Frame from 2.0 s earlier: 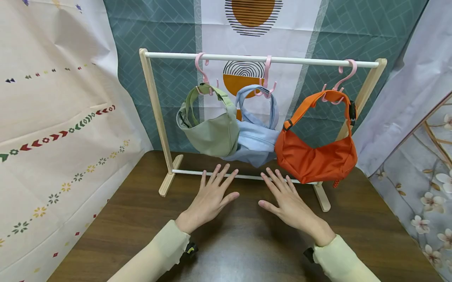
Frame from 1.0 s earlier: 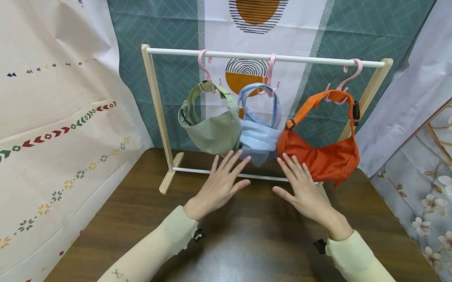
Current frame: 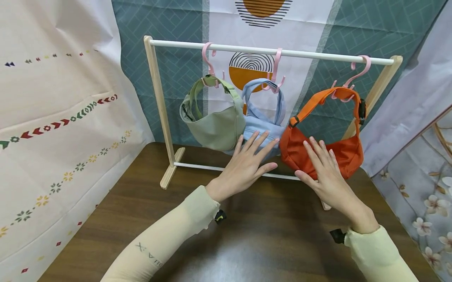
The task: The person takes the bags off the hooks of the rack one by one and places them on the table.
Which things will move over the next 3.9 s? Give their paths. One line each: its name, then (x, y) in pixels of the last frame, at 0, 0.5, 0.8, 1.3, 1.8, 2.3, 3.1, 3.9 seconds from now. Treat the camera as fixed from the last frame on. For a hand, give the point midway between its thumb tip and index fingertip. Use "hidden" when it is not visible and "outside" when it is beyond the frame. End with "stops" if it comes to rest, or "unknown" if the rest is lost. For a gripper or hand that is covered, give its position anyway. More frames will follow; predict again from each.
left hand: (275, 153) (288, 144) (295, 136) (301, 129) (312, 114) (315, 108) (322, 98) (328, 94)
right hand: (298, 158) (313, 148) (324, 139) (340, 124) (351, 109) (358, 90) (360, 62) (354, 60)

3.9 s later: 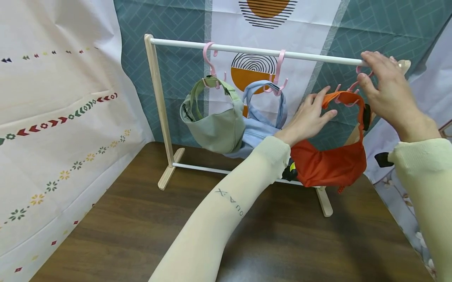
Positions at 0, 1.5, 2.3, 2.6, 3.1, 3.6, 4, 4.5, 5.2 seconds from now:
orange shoulder bag: (327, 164) (331, 166) (326, 176) (328, 179) (322, 179) (320, 177) (318, 175) (323, 180) (339, 168)
left hand: (332, 97) (359, 89) (355, 99) (353, 100) (349, 104) (346, 100) (343, 96) (308, 109) (297, 153)
right hand: (360, 63) (363, 64) (364, 63) (373, 68) (373, 102) (353, 137) (337, 155) (363, 144) (362, 114)

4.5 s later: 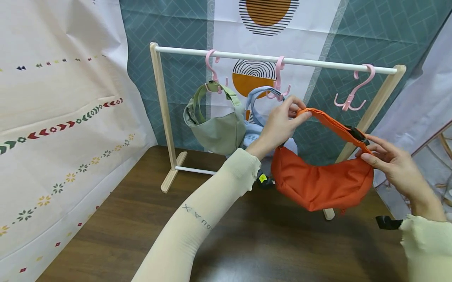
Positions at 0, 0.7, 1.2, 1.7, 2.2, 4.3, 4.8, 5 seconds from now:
orange shoulder bag: (322, 181) (337, 169) (342, 174) (352, 191) (355, 208) (351, 219) stops
left hand: (307, 112) (297, 155) (289, 181) (289, 181) (296, 185) (300, 200) stops
right hand: (361, 146) (358, 116) (365, 116) (397, 142) (409, 171) (390, 199) unknown

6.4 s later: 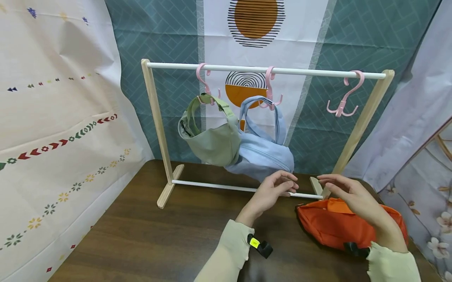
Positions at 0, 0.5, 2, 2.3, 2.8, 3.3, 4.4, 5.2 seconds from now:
left hand: (293, 182) (272, 163) (239, 144) (239, 131) (241, 120) (248, 107) (253, 97) (254, 100)
right hand: (321, 181) (306, 176) (304, 128) (299, 109) (290, 98) (283, 84) (266, 76) (262, 74)

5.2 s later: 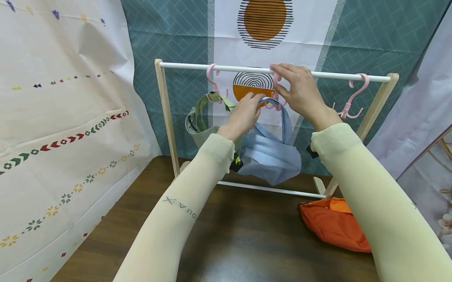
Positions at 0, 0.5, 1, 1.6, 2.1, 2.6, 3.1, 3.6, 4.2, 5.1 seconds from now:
light blue handbag: (268, 157) (265, 155) (271, 157) (263, 171) (263, 170) (265, 171) (265, 173) (282, 183) (288, 182) (280, 202)
left hand: (261, 100) (262, 96) (267, 94) (267, 107) (264, 108) (265, 107) (264, 111) (257, 118) (257, 149) (252, 171)
right hand: (270, 75) (270, 75) (270, 74) (275, 70) (298, 98) (291, 158) (286, 168) (307, 156) (315, 157) (307, 177)

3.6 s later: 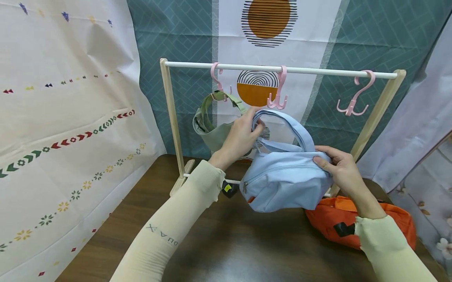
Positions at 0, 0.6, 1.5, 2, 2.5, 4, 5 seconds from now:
light blue handbag: (286, 181) (292, 180) (284, 200) (280, 208) (274, 209) (271, 210) (270, 212)
left hand: (261, 116) (261, 147) (256, 169) (251, 175) (248, 178) (244, 186) (242, 188)
right hand: (311, 154) (320, 155) (311, 176) (303, 179) (294, 182) (288, 186) (285, 188)

